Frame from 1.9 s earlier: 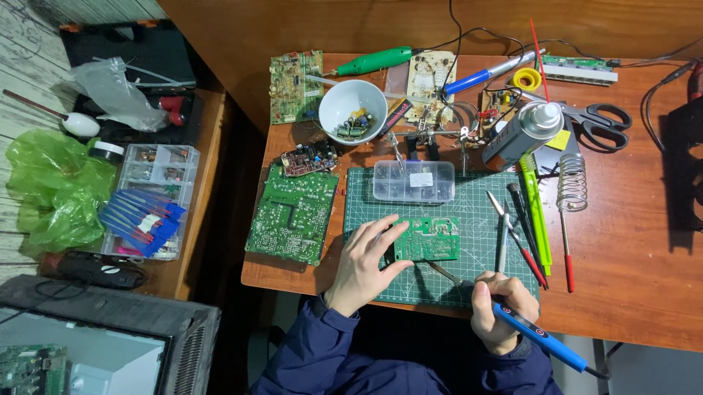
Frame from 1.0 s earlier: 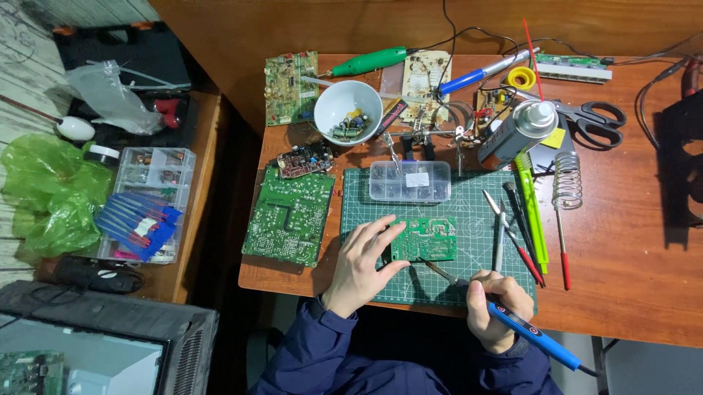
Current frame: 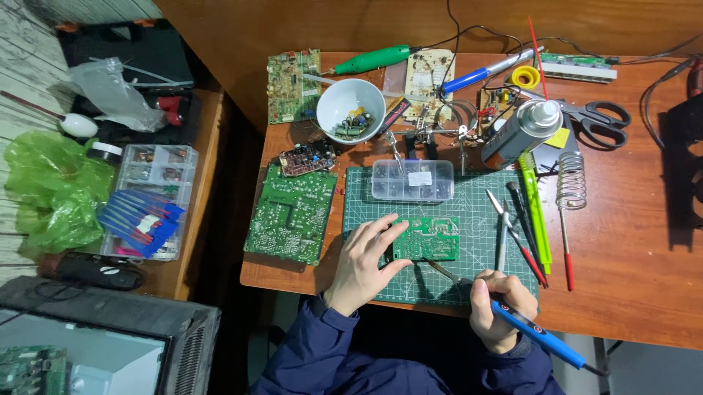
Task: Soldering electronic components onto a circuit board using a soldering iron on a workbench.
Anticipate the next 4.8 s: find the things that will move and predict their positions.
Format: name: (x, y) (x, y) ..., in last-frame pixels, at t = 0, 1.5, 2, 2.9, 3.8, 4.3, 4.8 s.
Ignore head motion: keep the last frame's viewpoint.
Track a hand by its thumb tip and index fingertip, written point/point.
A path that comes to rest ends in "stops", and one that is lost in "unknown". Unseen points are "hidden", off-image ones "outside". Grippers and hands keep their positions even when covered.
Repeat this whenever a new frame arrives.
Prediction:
blue soldering iron: (506, 313) (508, 317) (557, 321) (541, 327) (502, 326) stops
right hand: (480, 279)/(486, 297) (481, 283)/(485, 298) (549, 291)/(549, 304) (523, 287)/(525, 303) (479, 290)/(483, 303) stops

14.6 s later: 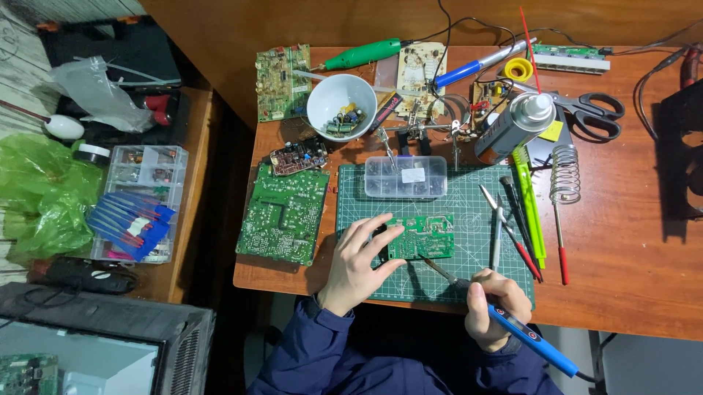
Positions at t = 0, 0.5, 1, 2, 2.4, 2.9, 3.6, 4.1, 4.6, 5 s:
blue soldering iron: (501, 316) (501, 315) (501, 314) (501, 315) (503, 318) (542, 317) (540, 319) (516, 301) (503, 301) (503, 298)
right hand: (476, 284)/(479, 295) (476, 283)/(480, 296) (476, 283)/(478, 294) (477, 283)/(479, 294) (480, 286)/(481, 296) (531, 287)/(526, 294) (528, 290)/(528, 301) (501, 273)/(502, 280) (486, 272)/(488, 279) (481, 269)/(486, 281)

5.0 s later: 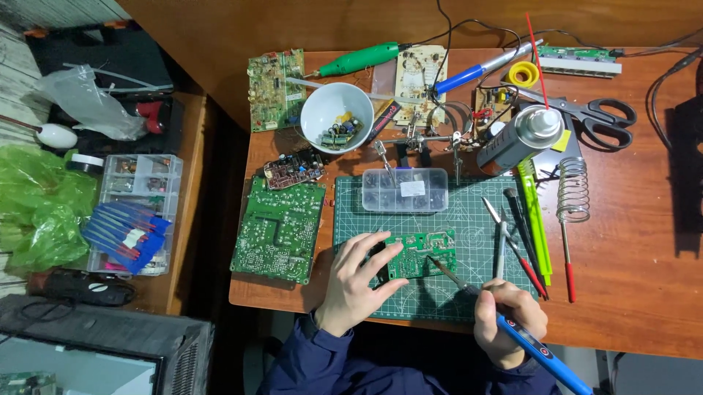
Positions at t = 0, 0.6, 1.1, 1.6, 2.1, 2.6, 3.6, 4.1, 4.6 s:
blue soldering iron: (506, 324) (508, 325) (509, 324) (511, 327) (509, 327) (510, 324) (512, 325) (515, 327) (520, 333)
right hand: (484, 293)/(488, 305) (489, 293)/(489, 305) (488, 292)/(490, 303) (493, 295)/(493, 305) (487, 295)/(490, 308) (492, 292)/(492, 303) (491, 292)/(493, 305) (495, 297)/(497, 306) (504, 303)/(505, 309)

